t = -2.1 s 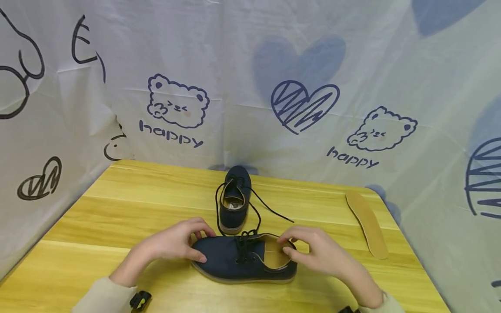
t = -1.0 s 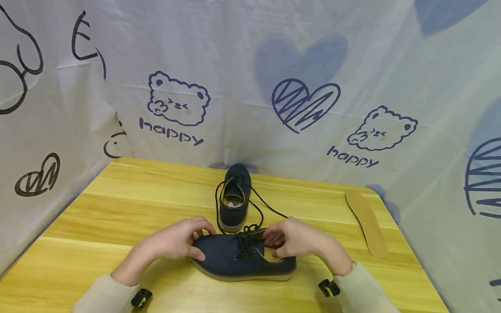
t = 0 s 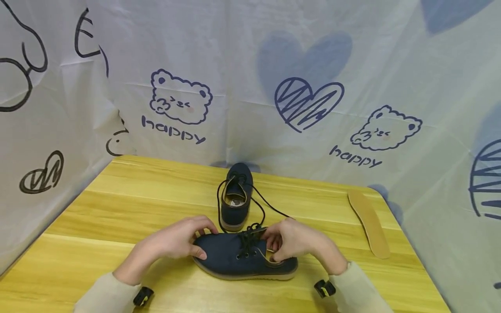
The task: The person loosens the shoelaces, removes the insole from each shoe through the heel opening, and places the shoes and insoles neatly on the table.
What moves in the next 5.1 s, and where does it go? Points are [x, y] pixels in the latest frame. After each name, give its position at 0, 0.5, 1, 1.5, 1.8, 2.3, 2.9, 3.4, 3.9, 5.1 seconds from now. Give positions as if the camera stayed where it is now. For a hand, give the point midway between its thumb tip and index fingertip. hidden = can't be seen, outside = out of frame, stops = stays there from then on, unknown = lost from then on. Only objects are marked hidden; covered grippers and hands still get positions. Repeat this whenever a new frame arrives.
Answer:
right hand: [264, 245] [270, 247] [269, 248] [267, 246] [266, 245] [265, 243] [263, 242] [262, 239] [265, 235] [282, 237]

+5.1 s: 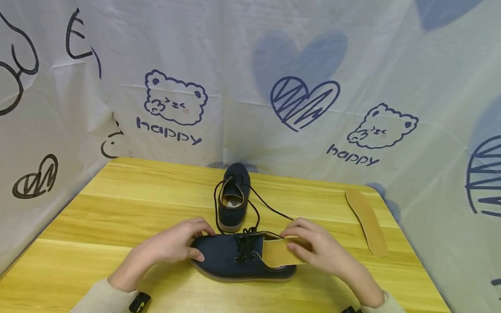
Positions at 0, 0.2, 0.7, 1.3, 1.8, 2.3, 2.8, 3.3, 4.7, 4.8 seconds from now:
tan insole: [272, 252] [271, 252] [268, 253] [267, 252] [268, 253] [269, 253] [270, 253] [271, 253] [281, 252] [283, 252]
right hand: [279, 238] [276, 244] [272, 262] [272, 258] [274, 258] [275, 257] [279, 255] [286, 254] [304, 255] [306, 255]

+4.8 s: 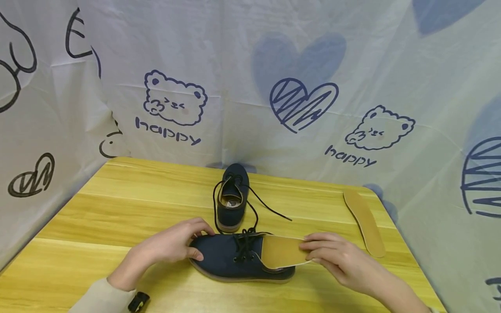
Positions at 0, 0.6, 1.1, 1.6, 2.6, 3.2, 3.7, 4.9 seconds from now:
tan insole: [282, 252] [288, 252] [293, 252] [299, 253] [313, 250] [325, 213] [333, 198] [335, 212]
right hand: [305, 256] [313, 256] [318, 258] [324, 260] [340, 254] [342, 230] [341, 210] [330, 218]

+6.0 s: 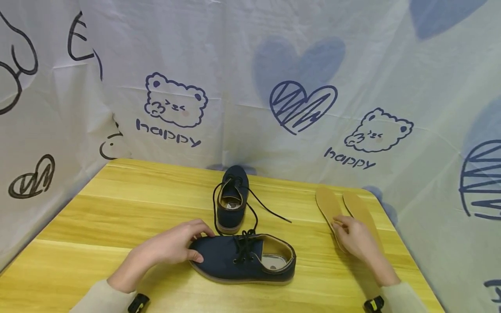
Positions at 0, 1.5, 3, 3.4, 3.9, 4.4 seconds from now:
navy lace-up shoe: [243, 260] [243, 260] [205, 258] [193, 243] [186, 224] hidden
left hand: [210, 243] [224, 250] [196, 248] [184, 234] [178, 215] unknown
right hand: [327, 218] [279, 249] [226, 260] [211, 246] [199, 227] unknown

